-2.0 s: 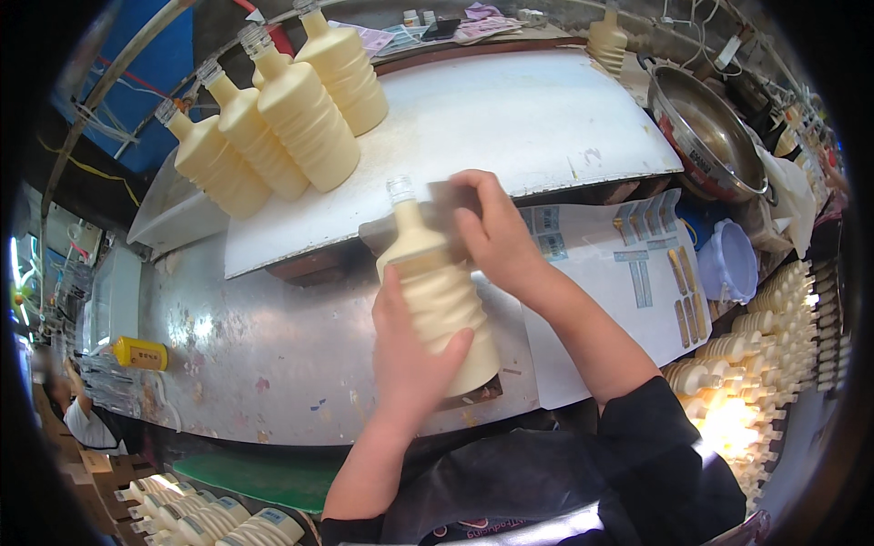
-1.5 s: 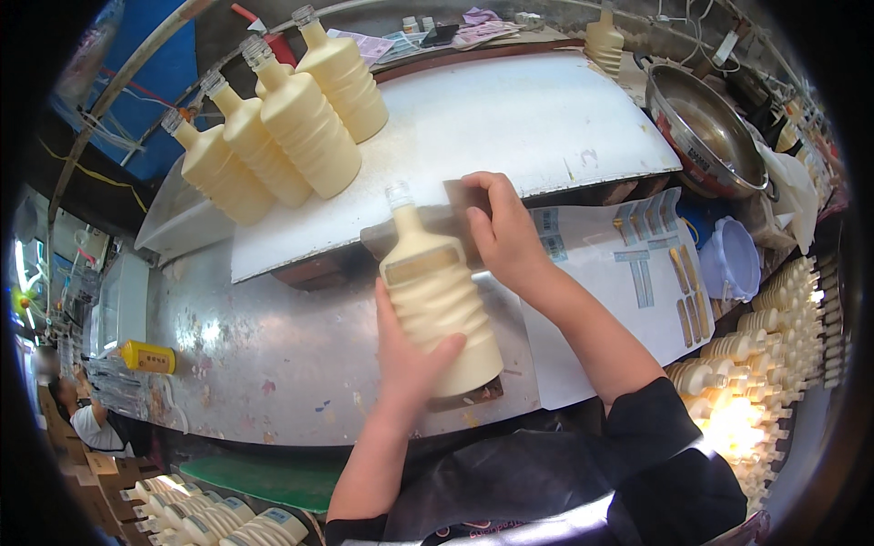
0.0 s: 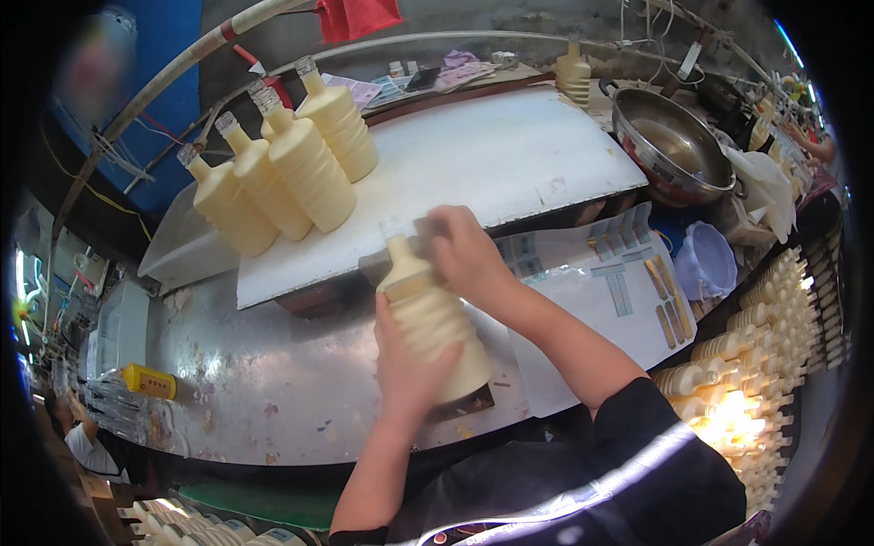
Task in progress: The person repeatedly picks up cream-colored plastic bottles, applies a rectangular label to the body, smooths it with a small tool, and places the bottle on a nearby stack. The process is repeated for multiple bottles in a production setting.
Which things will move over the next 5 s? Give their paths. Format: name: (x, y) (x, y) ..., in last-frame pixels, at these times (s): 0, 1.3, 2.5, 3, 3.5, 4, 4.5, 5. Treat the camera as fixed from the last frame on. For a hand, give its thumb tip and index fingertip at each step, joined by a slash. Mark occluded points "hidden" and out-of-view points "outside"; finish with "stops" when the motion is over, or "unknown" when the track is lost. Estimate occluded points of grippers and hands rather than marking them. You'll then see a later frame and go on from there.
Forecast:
flat brown scraper: (429, 236) (516, 245) hidden hidden (576, 422) (525, 444) (508, 404) (522, 378)
pale blue label strip with gold emblem: hidden hidden (571, 294) (570, 354) (548, 378) (466, 415) (444, 376) (445, 372)
left hand: (456, 345)/(378, 294) (434, 351)/(368, 307) (428, 375)/(374, 334) (424, 367)/(373, 334) (526, 405)/(520, 387) (449, 395)/(450, 387) (422, 381)/(417, 385) (406, 377)/(396, 362)
right hand: (440, 238)/(435, 212) (525, 248)/(520, 227) (563, 347)/(561, 322) (567, 402)/(567, 379) (559, 382)/(548, 379) (483, 401)/(475, 375) (467, 365)/(481, 365) (482, 343)/(483, 333)

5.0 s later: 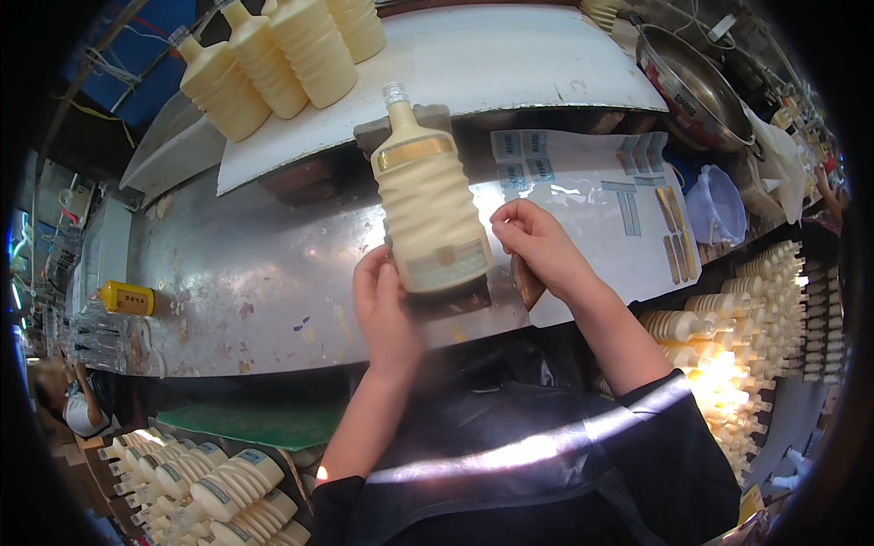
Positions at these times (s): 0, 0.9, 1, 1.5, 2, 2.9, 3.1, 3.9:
flat brown scraper: (526, 280) (553, 335) (578, 372) hidden hidden hidden (556, 312) (513, 305)
left hand: (398, 265)/(388, 249) (402, 257)/(393, 241) (388, 258)/(395, 242) (385, 262)/(398, 238) (394, 264)/(397, 237) (398, 268)/(392, 238) (397, 261)/(389, 233) (429, 268)/(385, 241)
right hand: (486, 233)/(486, 225) (511, 289)/(506, 293) (538, 337)/(540, 344) (517, 341)/(516, 349) (608, 295)/(607, 290) (604, 323)/(607, 324) (535, 255)/(526, 241) (466, 252)/(461, 240)

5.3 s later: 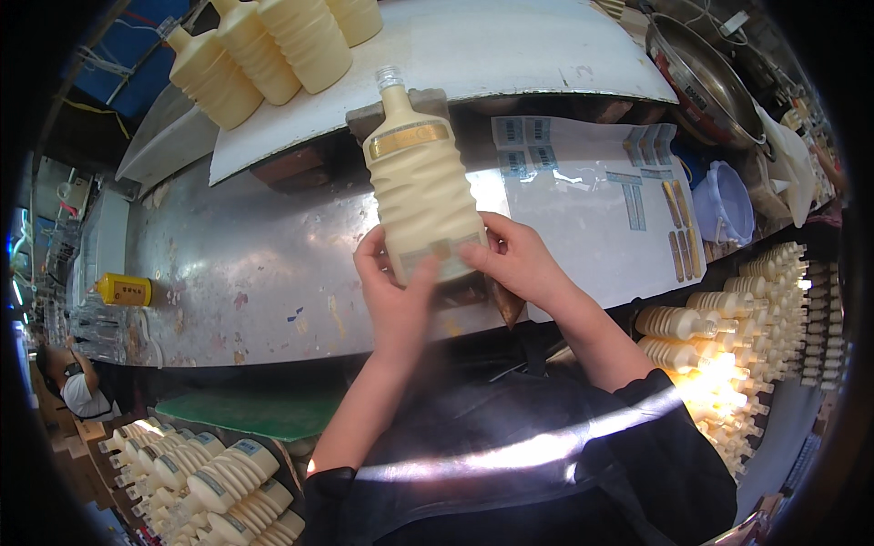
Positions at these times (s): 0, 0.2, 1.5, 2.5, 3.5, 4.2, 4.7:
flat brown scraper: (508, 302) (508, 302) (511, 303) (528, 296) (529, 302) (507, 303) (508, 299)
left hand: (431, 257)/(382, 229) (433, 257)/(384, 228) (406, 264)/(380, 225) (432, 284)/(391, 238) (436, 280)/(393, 239) (405, 258)/(386, 231) (413, 260)/(377, 229)
right hand: (460, 249)/(461, 226) (460, 250)/(461, 227) (472, 244)/(458, 223) (503, 228)/(484, 226) (500, 244)/(476, 231) (468, 243)/(458, 227) (470, 238)/(460, 220)

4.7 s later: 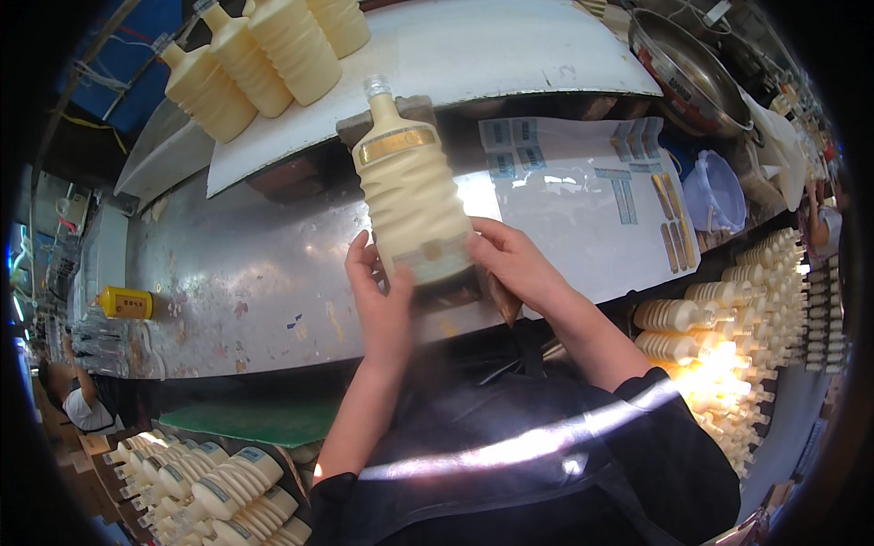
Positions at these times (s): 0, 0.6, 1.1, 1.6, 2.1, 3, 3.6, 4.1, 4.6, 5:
flat brown scraper: (503, 298) (461, 241) (474, 237) (490, 234) (441, 271) (445, 260) (448, 252) (454, 252) (484, 233) (486, 208)
left hand: (407, 263)/(372, 234) (433, 269)/(365, 230) (395, 261)/(372, 232) (391, 254)/(371, 224) (386, 258)/(372, 229) (347, 263)/(385, 232) (408, 252)/(381, 233) (412, 246)/(374, 226) (394, 257)/(376, 229) (391, 258)/(376, 229)
right hand: (462, 239)/(453, 222) (470, 236)/(463, 213) (468, 257)/(468, 226) (494, 234)/(499, 205) (466, 286)/(459, 272) (411, 326)/(398, 316) (461, 258)/(452, 235) (471, 255)/(466, 228) (492, 233)/(493, 205) (488, 214)/(495, 185)

